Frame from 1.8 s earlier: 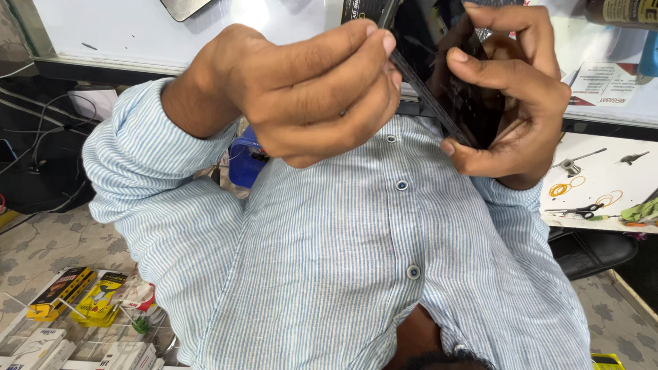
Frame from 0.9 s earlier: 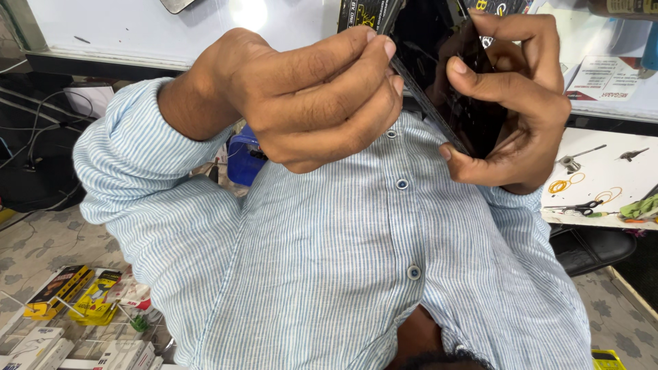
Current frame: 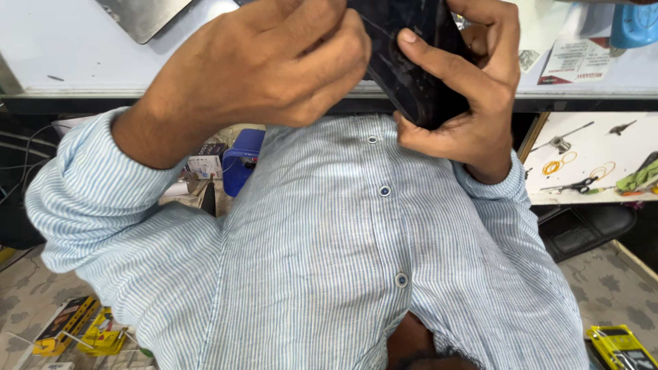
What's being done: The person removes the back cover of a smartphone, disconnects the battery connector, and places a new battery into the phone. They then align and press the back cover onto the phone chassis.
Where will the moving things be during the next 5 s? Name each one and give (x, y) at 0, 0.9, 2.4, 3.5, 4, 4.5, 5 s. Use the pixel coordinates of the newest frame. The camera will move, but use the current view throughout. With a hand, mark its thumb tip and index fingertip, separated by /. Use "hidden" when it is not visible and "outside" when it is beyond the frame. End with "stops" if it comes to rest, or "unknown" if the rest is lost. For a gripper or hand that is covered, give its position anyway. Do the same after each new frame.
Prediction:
black smartphone: (406, 41) (392, 41) (411, 31) (428, 34) (434, 32) (429, 36) (413, 65)
left hand: (309, 37)/(316, 28) (318, 37)/(318, 38) (331, 45)/(299, 50) outside unknown
right hand: (397, 109)/(406, 41) (390, 107)/(399, 42) (406, 103)/(422, 24) (423, 112)/(433, 37) (427, 111)/(441, 35) (439, 131)/(448, 32) (435, 155)/(437, 60)

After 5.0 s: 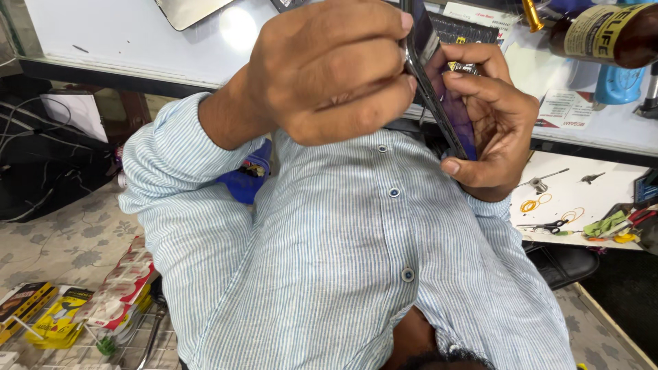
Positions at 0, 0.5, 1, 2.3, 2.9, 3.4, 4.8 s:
black smartphone: (434, 72) (433, 78) (429, 81) (424, 89) (438, 81) (451, 80) (420, 50)
left hand: (399, 62)/(407, 74) (396, 80)/(403, 93) (388, 73)/(394, 90) (382, 72)/(381, 95) (410, 80)/(407, 87) (419, 71)/(421, 77) (437, 103)/(433, 110)
right hand: (441, 157)/(450, 75) (428, 159)/(448, 84) (423, 160)/(440, 90) (415, 157)/(430, 97) (420, 145)/(441, 64) (425, 134)/(443, 54) (438, 50)/(446, 55)

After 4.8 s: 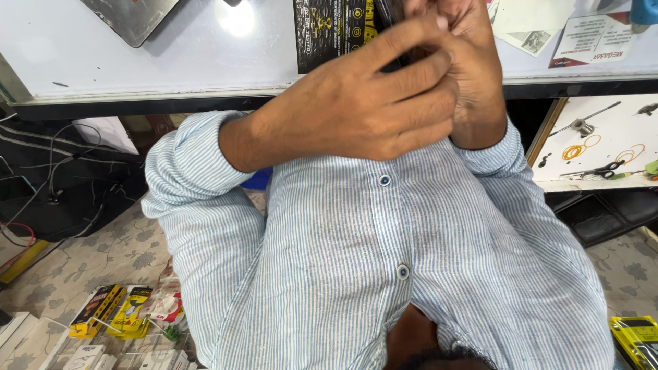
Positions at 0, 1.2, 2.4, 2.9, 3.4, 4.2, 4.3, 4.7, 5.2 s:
black smartphone: (391, 21) (384, 136) (392, 140) (399, 111) (394, 71) (382, 53) (386, 52) (382, 31) (372, 34)
left hand: (416, 81)/(414, 89) (329, 199)/(330, 135) (359, 191)/(331, 154) (342, 150)/(327, 97) (340, 64)/(305, 45) (321, 48)/(307, 45) (315, 45)/(306, 44) (306, 30)/(300, 33) (332, 42)/(301, 39)
right hand: (415, 14)/(424, 18) (382, 154)/(385, 36) (380, 135)/(378, 48) (374, 102)/(387, 27) (399, 144)/(408, 41) (392, 70)/(419, 54) (390, 70)/(418, 54) (412, 66)/(404, 21) (413, 61)/(401, 30)

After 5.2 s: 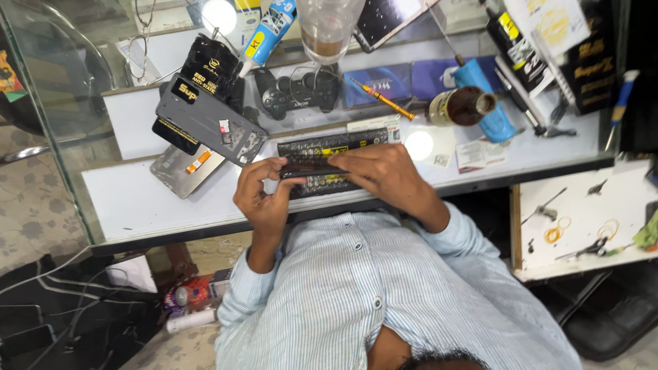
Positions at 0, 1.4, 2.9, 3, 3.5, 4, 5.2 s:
black smartphone: (321, 166) (335, 158) (332, 156) (333, 155) (336, 157) (341, 156) hidden
left hand: (299, 174)/(280, 175) (314, 167)/(286, 165) (312, 161)/(305, 159) (312, 161)/(308, 158) (317, 163)/(317, 152) unknown
right hand: (349, 176)/(336, 162) (370, 161)/(352, 150) (353, 155)/(353, 148) (353, 155)/(354, 148) (352, 156)/(353, 148) (353, 158)/(354, 149) (369, 154)/(369, 148)

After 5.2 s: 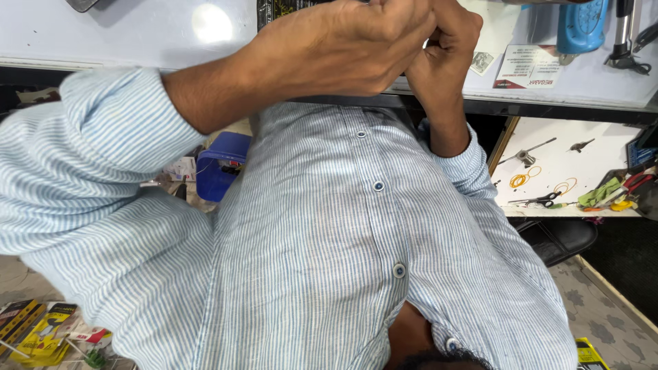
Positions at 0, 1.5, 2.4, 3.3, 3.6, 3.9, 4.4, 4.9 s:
black smartphone: hidden (403, 7) (388, 55) (350, 31) (361, 26) (368, 28) (363, 19) (352, 9)
left hand: (396, 19)/(351, 9) (352, 33)/(360, 10) unknown
right hand: (399, 18)/(404, 5) (403, 15)/(422, 2) (426, 67)/(441, 56) (375, 41)/(384, 20) (378, 38)/(387, 16) (383, 36)/(389, 20) (387, 36)/(392, 13) (400, 35)/outside

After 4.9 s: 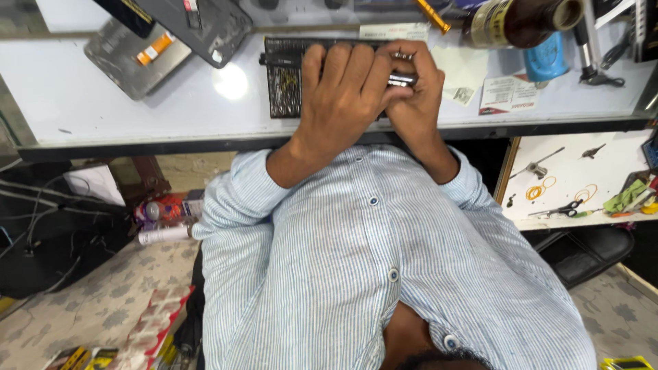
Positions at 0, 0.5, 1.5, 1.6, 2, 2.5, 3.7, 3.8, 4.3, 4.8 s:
black smartphone: (339, 69) (340, 66) (373, 104) (366, 111) (359, 111) (360, 107) (395, 86) (393, 84) (382, 78) (393, 87)
left hand: (408, 84)/(379, 55) (403, 95)/(410, 79) (349, 109)/(321, 77) (351, 126)/(320, 81) (348, 116)/(314, 79) (350, 105)/(315, 78) (401, 91)/(373, 59) (397, 83)/(377, 61) (371, 36)/outside (375, 74)/(421, 15)
right hand: (384, 80)/(387, 51) (375, 82)/(402, 51) (394, 144)/(347, 66) (397, 148)/(349, 65) (421, 147)/(350, 70) (419, 139)/(350, 78) (428, 112)/(389, 66) (422, 106)/(380, 71) (424, 76)/(352, 77) (420, 57)/(370, 71)

